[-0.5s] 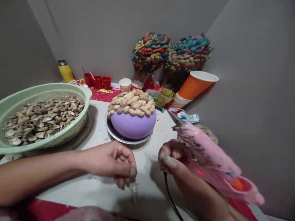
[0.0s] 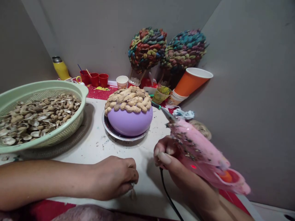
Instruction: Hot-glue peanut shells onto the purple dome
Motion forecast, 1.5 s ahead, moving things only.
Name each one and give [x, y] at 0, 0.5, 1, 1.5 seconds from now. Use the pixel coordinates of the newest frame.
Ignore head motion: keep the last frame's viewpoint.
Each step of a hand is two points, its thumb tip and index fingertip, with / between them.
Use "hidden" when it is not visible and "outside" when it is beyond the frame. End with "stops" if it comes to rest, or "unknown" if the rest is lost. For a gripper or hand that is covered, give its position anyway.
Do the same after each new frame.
pink hot glue gun: [196, 150] [188, 148] [173, 150] [166, 149]
peanut shell: [132, 185] [132, 146] [135, 152] [134, 152]
left hand: [129, 186]/[135, 191] [135, 144]/[128, 144] [138, 156]/[129, 153] [136, 156]/[128, 154]

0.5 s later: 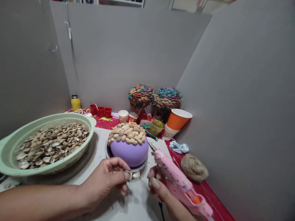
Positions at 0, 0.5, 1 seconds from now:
pink hot glue gun: [179, 180] [166, 182] [161, 181]
peanut shell: [133, 175] [135, 182] [134, 182]
left hand: [135, 173]/[129, 173] [137, 185]/[130, 184] [136, 185]/[129, 184]
right hand: [151, 179]/[150, 179] [144, 180]/[145, 187] [140, 181]/[140, 180]

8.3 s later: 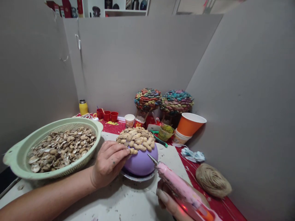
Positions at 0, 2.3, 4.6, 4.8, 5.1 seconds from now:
pink hot glue gun: [184, 193] [194, 200] [197, 209] [189, 203] [207, 202]
peanut shell: hidden [141, 184] [143, 197] [142, 196] [138, 196]
left hand: [125, 156]/[130, 153] [141, 181]/[144, 181] [144, 194]/[146, 190] [143, 200]/[144, 192] [142, 207]/[139, 197]
right hand: [158, 190]/[154, 174] [163, 194]/[159, 183] [168, 199]/[173, 212] [164, 199]/[169, 211] [173, 194]/[175, 202]

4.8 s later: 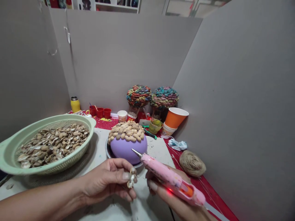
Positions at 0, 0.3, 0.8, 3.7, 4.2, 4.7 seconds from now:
pink hot glue gun: [170, 179] [184, 177] [164, 174] hidden hidden [148, 183]
peanut shell: [132, 178] [129, 181] [123, 163] stops
left hand: [132, 180]/[134, 176] [132, 189]/[130, 182] [124, 162]/[124, 159] [123, 168]/[121, 159] [123, 168]/[121, 159] [124, 164]/[121, 156]
right hand: [150, 178]/[154, 188] [158, 174]/[160, 181] [150, 175]/[153, 184] unknown

